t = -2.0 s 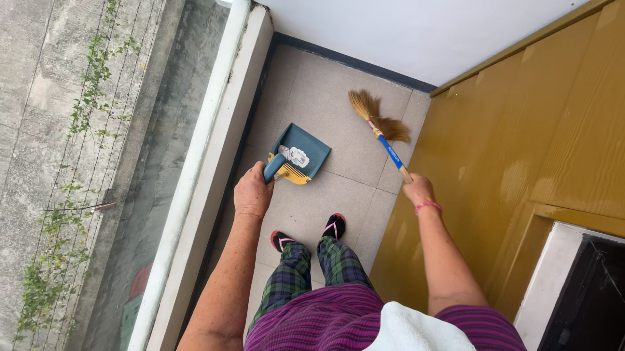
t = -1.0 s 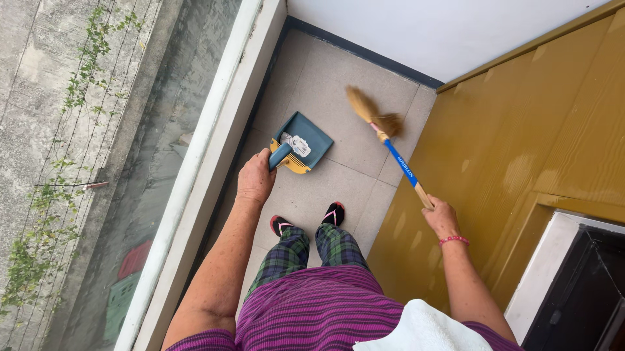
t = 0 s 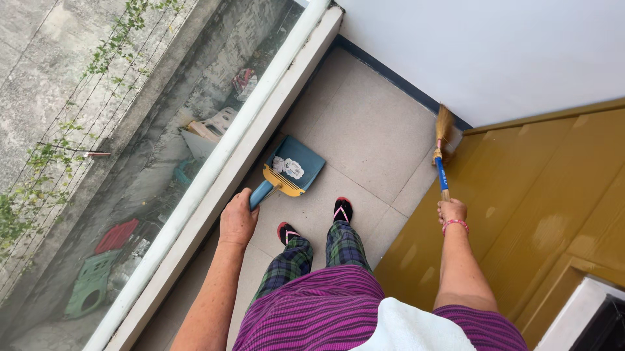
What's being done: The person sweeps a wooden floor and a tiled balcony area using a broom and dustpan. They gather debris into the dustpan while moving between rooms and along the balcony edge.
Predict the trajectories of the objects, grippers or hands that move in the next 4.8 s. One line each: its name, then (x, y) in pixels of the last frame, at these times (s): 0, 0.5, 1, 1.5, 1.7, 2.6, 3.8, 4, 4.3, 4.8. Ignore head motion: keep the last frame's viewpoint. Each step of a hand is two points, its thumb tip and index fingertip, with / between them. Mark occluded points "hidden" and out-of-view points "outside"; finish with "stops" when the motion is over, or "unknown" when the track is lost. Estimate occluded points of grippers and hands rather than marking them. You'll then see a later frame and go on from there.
straw broom with blue handle: (438, 156) (375, 101) (315, 130) (332, 183) (401, 204) (379, 223) (300, 203) (276, 217) (262, 274) (361, 286)
teal and yellow long-handled dustpan: (291, 168) (277, 159) (268, 169) (261, 193) (266, 212) (274, 246) (210, 301) (206, 303) (205, 318) (240, 324)
left hand: (256, 205)/(250, 196) (246, 204)/(238, 200) (246, 202)/(238, 197) (239, 218)/(232, 210) (235, 244)/(229, 235) (235, 264)/(229, 252) (184, 341)/(174, 334) (184, 336)/(174, 331) (183, 342)/(173, 337) (204, 347)/(199, 339)
right hand: (437, 198)/(438, 199) (375, 124)/(374, 129) (339, 158)/(340, 156) (392, 253)/(393, 235) (418, 255)/(424, 248) (409, 289)/(416, 276) (329, 237)/(330, 231) (302, 246)/(305, 243) (316, 327)/(317, 313) (364, 327)/(366, 323)

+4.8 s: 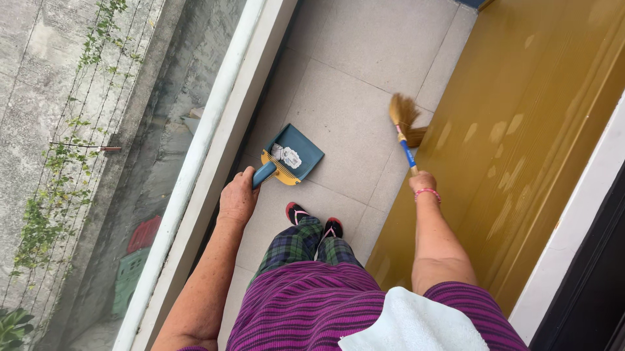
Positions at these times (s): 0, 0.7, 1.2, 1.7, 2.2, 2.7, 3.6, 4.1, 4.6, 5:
straw broom with blue handle: (402, 139) (402, 122) (342, 183) (391, 127) (285, 217) (285, 170) (362, 247) (281, 279) (369, 278) (278, 327)
teal and yellow long-handled dustpan: (290, 157) (307, 163) (305, 174) (275, 208) (231, 251) (200, 283) (213, 312) (238, 325) outside outside
left hand: (259, 184)/(252, 176) (269, 178)/(262, 171) (263, 185)/(262, 179) (235, 256)/(226, 251) (202, 283)/(191, 280) (181, 328)/(169, 323) outside/(183, 347) outside/(200, 340) outside outside
right hand: (414, 177)/(415, 177) (430, 184)/(436, 173) (385, 230)/(386, 218) (418, 175)/(424, 166) (341, 244)/(339, 235) (327, 203)/(327, 196) (378, 294)/(381, 288) (339, 319)/(339, 302) (377, 319)/(383, 312) outside/(331, 349)

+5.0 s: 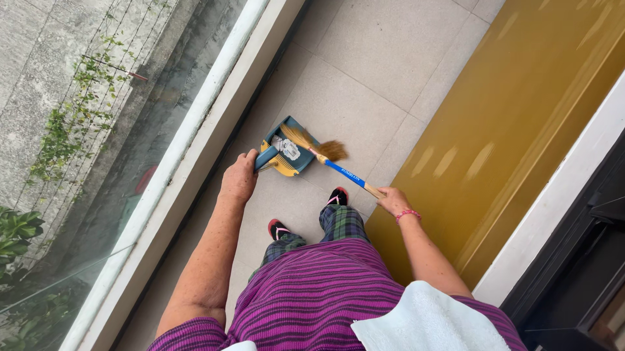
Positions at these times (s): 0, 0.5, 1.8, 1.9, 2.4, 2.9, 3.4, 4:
straw broom with blue handle: (323, 160) (356, 126) (318, 212) (297, 220) (368, 192) (252, 249) (341, 217) (229, 194)
teal and yellow long-handled dustpan: (288, 150) (227, 188) (247, 227) (247, 230) (238, 261) (193, 284) (179, 283) (167, 270)
left hand: (257, 169)/(256, 157) (193, 240)/(189, 228) (208, 253)/(209, 241) (213, 251)/(212, 240) (191, 306)/(186, 296) (164, 312)/(153, 305) (149, 321)/(141, 314) (132, 311)/(122, 309)
right hand: (378, 200)/(375, 188) (374, 164)/(377, 159) (335, 252)/(337, 245) (336, 263)/(337, 252) (383, 238)/(386, 230) (308, 289)/(311, 274) (348, 253)/(352, 255) (264, 218)/(265, 214)

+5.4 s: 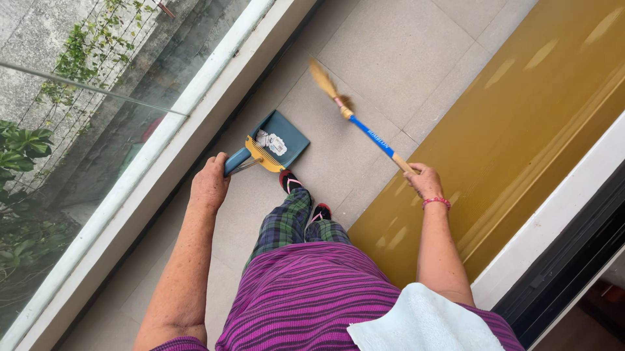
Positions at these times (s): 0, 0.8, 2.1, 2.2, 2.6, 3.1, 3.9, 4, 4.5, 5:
straw broom with blue handle: (349, 114) (332, 101) (229, 185) (222, 193) (264, 114) (206, 163) (255, 217) (233, 217) (240, 151) (189, 228)
teal and yellow long-handled dustpan: (274, 143) (247, 136) (163, 218) (155, 224) (134, 244) (134, 242) (158, 242) (153, 243) (120, 265) (118, 278)
left hand: (231, 172)/(226, 160) (219, 176)/(215, 166) (131, 257)/(121, 246) (124, 258)/(115, 247) (108, 269)/(97, 258) (111, 266)/(100, 256) (118, 265)/(115, 256) (116, 268)/(112, 260) (94, 297)/(87, 289) (105, 310)/(96, 302)
right hand: (406, 174)/(408, 166) (356, 138)/(356, 135) (279, 207)/(281, 196) (284, 218)/(288, 205) (306, 178)/(315, 166) (280, 217)/(283, 201) (281, 252)/(284, 245) (278, 254)/(282, 244) (271, 181)/(275, 176) (259, 244)/(261, 231)

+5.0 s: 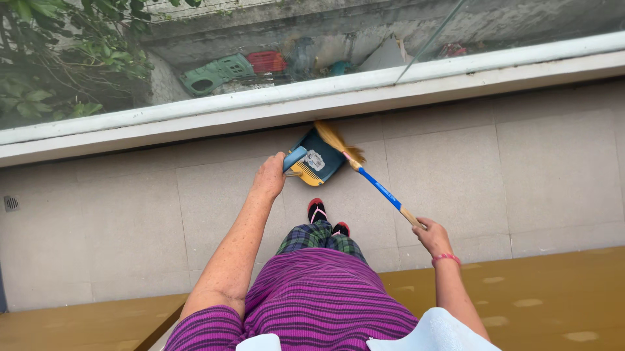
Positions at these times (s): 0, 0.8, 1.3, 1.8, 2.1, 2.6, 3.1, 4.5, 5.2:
straw broom with blue handle: (357, 167) (334, 186) (367, 149) (352, 153) (332, 144) (360, 192) (294, 184) (223, 192) (209, 231)
teal and yellow long-handled dustpan: (314, 160) (271, 184) (226, 180) (208, 181) (210, 184) (212, 184) (210, 184) (153, 230) (154, 290)
left hand: (282, 174)/(282, 162) (253, 199)/(245, 188) (204, 189)/(202, 175) (184, 195)/(180, 182) (192, 189)/(185, 183) (187, 194)/(182, 183) (181, 192)/(175, 184) (156, 255)/(142, 246) (157, 330)/(141, 326)
right hand: (413, 227)/(416, 219) (374, 236)/(380, 228) (403, 232)/(414, 215) (408, 258)/(418, 238) (386, 220)/(385, 206) (391, 254)/(402, 243) (345, 251)/(353, 239) (276, 189)/(277, 179) (248, 202)/(249, 197)

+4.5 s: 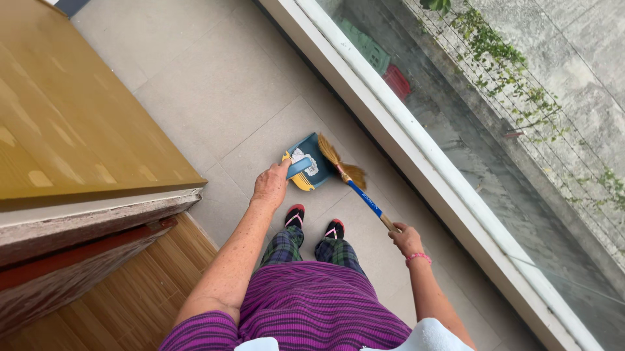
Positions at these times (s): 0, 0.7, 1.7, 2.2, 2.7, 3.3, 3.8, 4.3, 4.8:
straw broom with blue handle: (349, 180) (306, 190) (303, 159) (244, 215) (255, 141) (193, 223) (207, 230) (242, 282) (218, 240)
teal and yellow long-handled dustpan: (308, 164) (250, 194) (205, 221) (172, 250) (152, 264) (167, 285) (213, 324) (232, 344) outside
left hand: (286, 181)/(287, 163) (217, 221)/(213, 205) (186, 256)/(183, 240) (159, 281)/(150, 272) (141, 308)/(146, 290) (181, 330)/(176, 320) outside outside outside
right hand: (389, 232)/(393, 223) (362, 214)/(362, 208) (368, 180)/(370, 173) (298, 221)/(300, 214) (294, 160)/(298, 149) (239, 193)/(237, 190) (237, 217)/(238, 214) (253, 232)/(255, 234) (248, 218)/(247, 216)

